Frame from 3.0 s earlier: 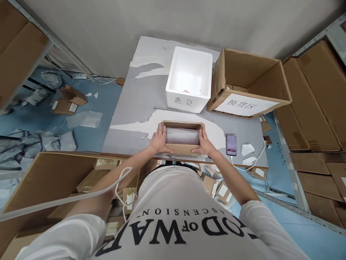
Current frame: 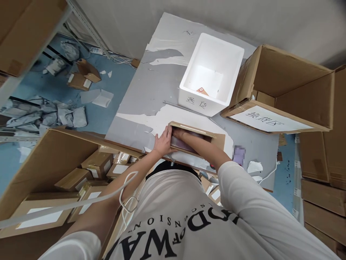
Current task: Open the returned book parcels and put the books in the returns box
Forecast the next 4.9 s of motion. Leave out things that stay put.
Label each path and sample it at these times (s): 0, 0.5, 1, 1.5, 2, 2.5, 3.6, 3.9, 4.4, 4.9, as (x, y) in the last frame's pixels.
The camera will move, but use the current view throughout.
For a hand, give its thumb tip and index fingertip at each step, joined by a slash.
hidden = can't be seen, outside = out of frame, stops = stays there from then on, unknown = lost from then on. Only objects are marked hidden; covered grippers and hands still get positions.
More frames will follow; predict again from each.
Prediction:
magenta book: hidden (191, 140) (208, 136) (190, 141) (194, 143) (195, 138) (213, 146) (203, 144) (203, 142) (206, 147)
white foam wrapping sheet: hidden (193, 140) (206, 125) (186, 124) (191, 126) (188, 119) (145, 115) (134, 114) stops

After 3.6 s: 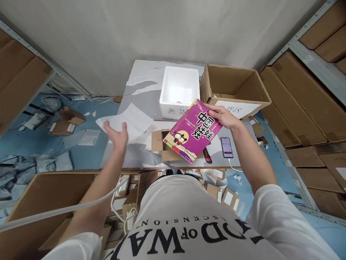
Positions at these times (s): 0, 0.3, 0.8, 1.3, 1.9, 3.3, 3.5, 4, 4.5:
magenta book: (193, 131) (186, 132) (188, 133) (191, 136) (188, 128) (187, 132) (187, 133) (190, 126) (191, 131)
white foam wrapping sheet: (136, 132) (126, 134) stops
right hand: (207, 112)/(200, 106) (193, 111)/(187, 107) (203, 113)/(199, 113) (208, 113)/(201, 111) (201, 108)/(200, 107) (203, 106)/(198, 102) (196, 108)/(192, 103) (192, 103)/(194, 108) (194, 106)/(196, 112)

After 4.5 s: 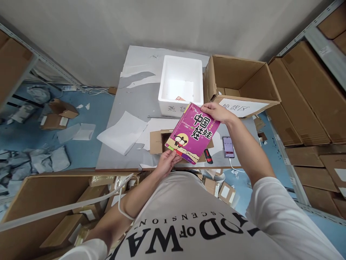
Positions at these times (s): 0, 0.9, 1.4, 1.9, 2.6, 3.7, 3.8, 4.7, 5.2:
magenta book: (193, 134) (192, 107) (192, 95) stops
red and black utility knife: (208, 156) (208, 156) (208, 156) (208, 156) (208, 156) (208, 156) (208, 156) (200, 135) (178, 146)
left hand: (176, 150)/(178, 151) (160, 152)/(160, 152) (160, 162)/(159, 156) (162, 155)/(163, 153) (159, 155)/(160, 151) (168, 149)/(164, 152) (171, 150)/(164, 148) (176, 160)/(174, 150) (174, 160)/(174, 150)

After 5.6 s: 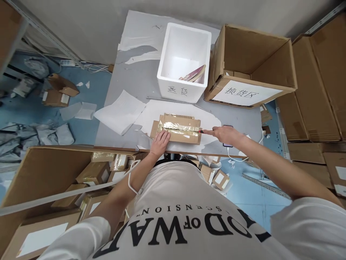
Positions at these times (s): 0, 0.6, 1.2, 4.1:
red and black utility knife: (206, 132) (227, 124) (210, 135) (211, 140)
left hand: (167, 141)/(171, 133) (170, 142)/(171, 133) (169, 144)/(172, 133) (217, 169)/(217, 164)
right hand: (218, 136)/(203, 131) (228, 134)/(229, 124) (208, 140)/(213, 135) (231, 190)/(230, 182)

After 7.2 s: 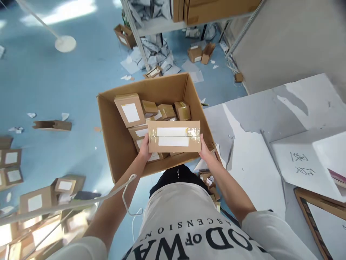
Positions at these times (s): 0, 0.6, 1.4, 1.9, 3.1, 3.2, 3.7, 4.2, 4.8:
taped cardboard parcel with white labels: (174, 136) (214, 148) (265, 191) (264, 189) (258, 184) (259, 183) (272, 189) (274, 192) (265, 187)
left hand: (147, 133)/(156, 133) (191, 129)/(197, 132) (266, 173)/(259, 170) (250, 178)/(250, 170) (236, 171)/(241, 163) (237, 171)/(242, 164) (258, 175)/(249, 171) (269, 175)/(257, 172) unknown
right hand: (202, 134)/(191, 134) (247, 161)/(228, 153) (285, 219)/(268, 201) (262, 215)/(265, 211) (255, 209)/(259, 206) (254, 208)/(258, 205) (274, 215)/(270, 214) (282, 212)/(273, 214) (283, 224)/(270, 211)

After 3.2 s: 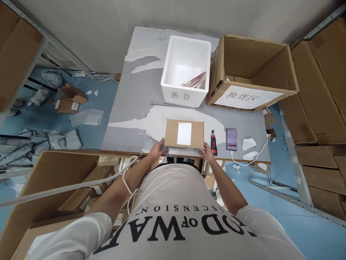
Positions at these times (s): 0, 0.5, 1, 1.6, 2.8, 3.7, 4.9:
red and black utility knife: (214, 143) (214, 143) (214, 143) (214, 143) (214, 143) (214, 143) (182, 127)
left hand: (166, 150)/(166, 139) (168, 140)/(167, 141) (172, 132)/(166, 140) unknown
right hand: (199, 150)/(201, 143) (201, 144)/(203, 143) (203, 136)/(205, 140) (210, 141)/(205, 139) (207, 139)/(203, 140) (204, 135)/(204, 140) (187, 130)/(175, 127)

